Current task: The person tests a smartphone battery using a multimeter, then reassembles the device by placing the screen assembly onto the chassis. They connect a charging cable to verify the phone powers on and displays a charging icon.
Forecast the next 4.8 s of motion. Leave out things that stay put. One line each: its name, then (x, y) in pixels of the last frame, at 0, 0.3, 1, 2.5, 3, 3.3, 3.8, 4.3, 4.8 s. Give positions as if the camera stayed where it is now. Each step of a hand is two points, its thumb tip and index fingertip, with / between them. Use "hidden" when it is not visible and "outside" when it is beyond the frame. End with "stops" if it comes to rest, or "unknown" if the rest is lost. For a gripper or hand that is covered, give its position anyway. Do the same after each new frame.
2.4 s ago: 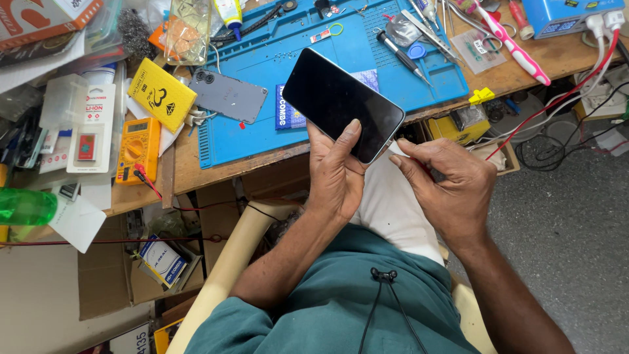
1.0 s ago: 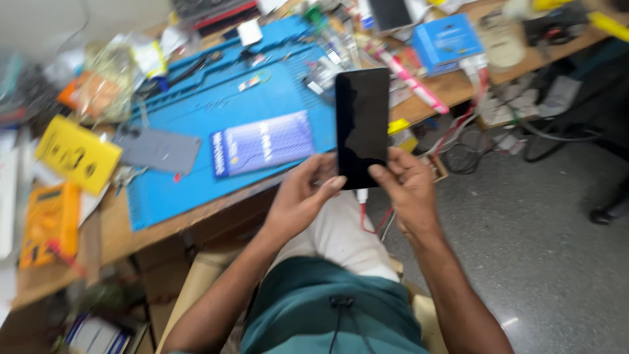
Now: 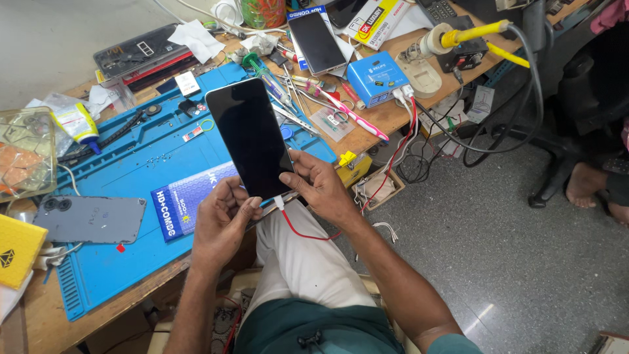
black-screen smartphone: (251, 140) (251, 137) (251, 138) (247, 141) (246, 140) (246, 141) (247, 141) (246, 140) (264, 137)
right hand: (282, 177)/(278, 152) (280, 191)/(276, 148) stops

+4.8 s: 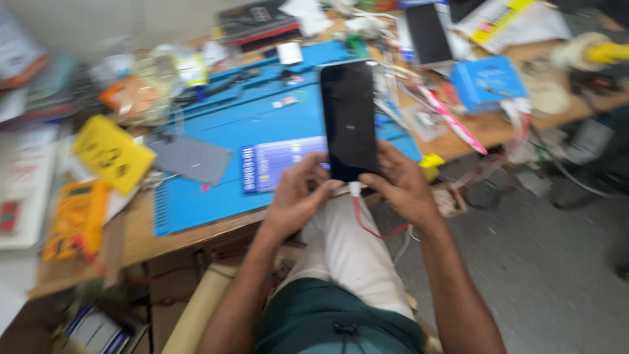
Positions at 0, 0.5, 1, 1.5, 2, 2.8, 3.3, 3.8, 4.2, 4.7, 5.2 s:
black-screen smartphone: (350, 121) (354, 122) (360, 123) (357, 123) (356, 124) (371, 120) (369, 120) (370, 123) (365, 129) (353, 148) (345, 141)
red charging cable with white plugs: (401, 228) (402, 230) (389, 237) (396, 232) (399, 231) (403, 236) (403, 234) (406, 237) (402, 240) (387, 243) (373, 237)
small SIM tray with red card: (284, 102) (284, 102) (284, 102) (284, 102) (284, 102) (284, 102) (290, 106) (292, 101) (291, 106) (285, 112) (275, 114)
left hand: (338, 184)/(332, 161) (340, 185)/(335, 164) (342, 185)/(334, 160) (340, 184)/(332, 162) (341, 186)/(333, 163) (287, 106)/(289, 100) (287, 109)/(290, 101) (297, 107)/(303, 88) (307, 108)/(307, 90) (301, 102)/(302, 92) (296, 104)/(290, 101)
right hand: (362, 179)/(364, 135) (363, 181)/(366, 138) (366, 180)/(368, 141) (364, 179)/(366, 141) (365, 181)/(366, 141) (381, 171)/(382, 139) (378, 172)/(379, 140) (379, 173)/(380, 141) (377, 175)/(378, 145) (370, 189)/(368, 163) (365, 180)/(361, 158)

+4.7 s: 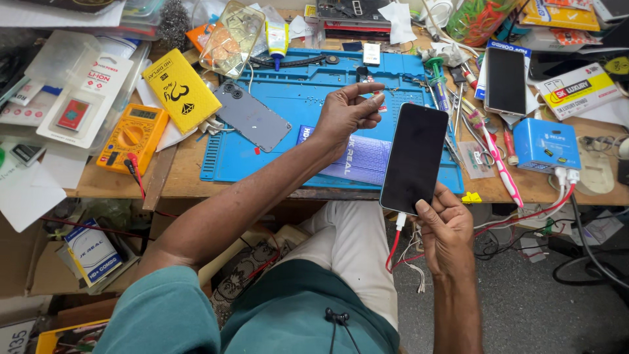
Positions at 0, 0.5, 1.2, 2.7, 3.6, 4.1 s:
black-screen smartphone: (415, 159) (409, 149) (409, 152) (406, 158) (386, 158) (389, 168)
red charging cable with white plugs: (415, 258) (404, 247) (391, 241) (387, 251) (374, 251) (408, 269)
small SIM tray with red card: (379, 103) (369, 101) (366, 100) (351, 102) hidden hidden
left hand: (382, 97)/(383, 88) (376, 97)/(368, 93) (379, 100)/(368, 98) (359, 96)/(385, 91) (362, 111)/(373, 96) (373, 117)/(382, 100)
right hand: (419, 203)/(422, 178) (417, 193)/(417, 171) (415, 197)/(417, 173) (414, 204)/(414, 177) (398, 209)/(399, 180) (403, 210)/(398, 179)

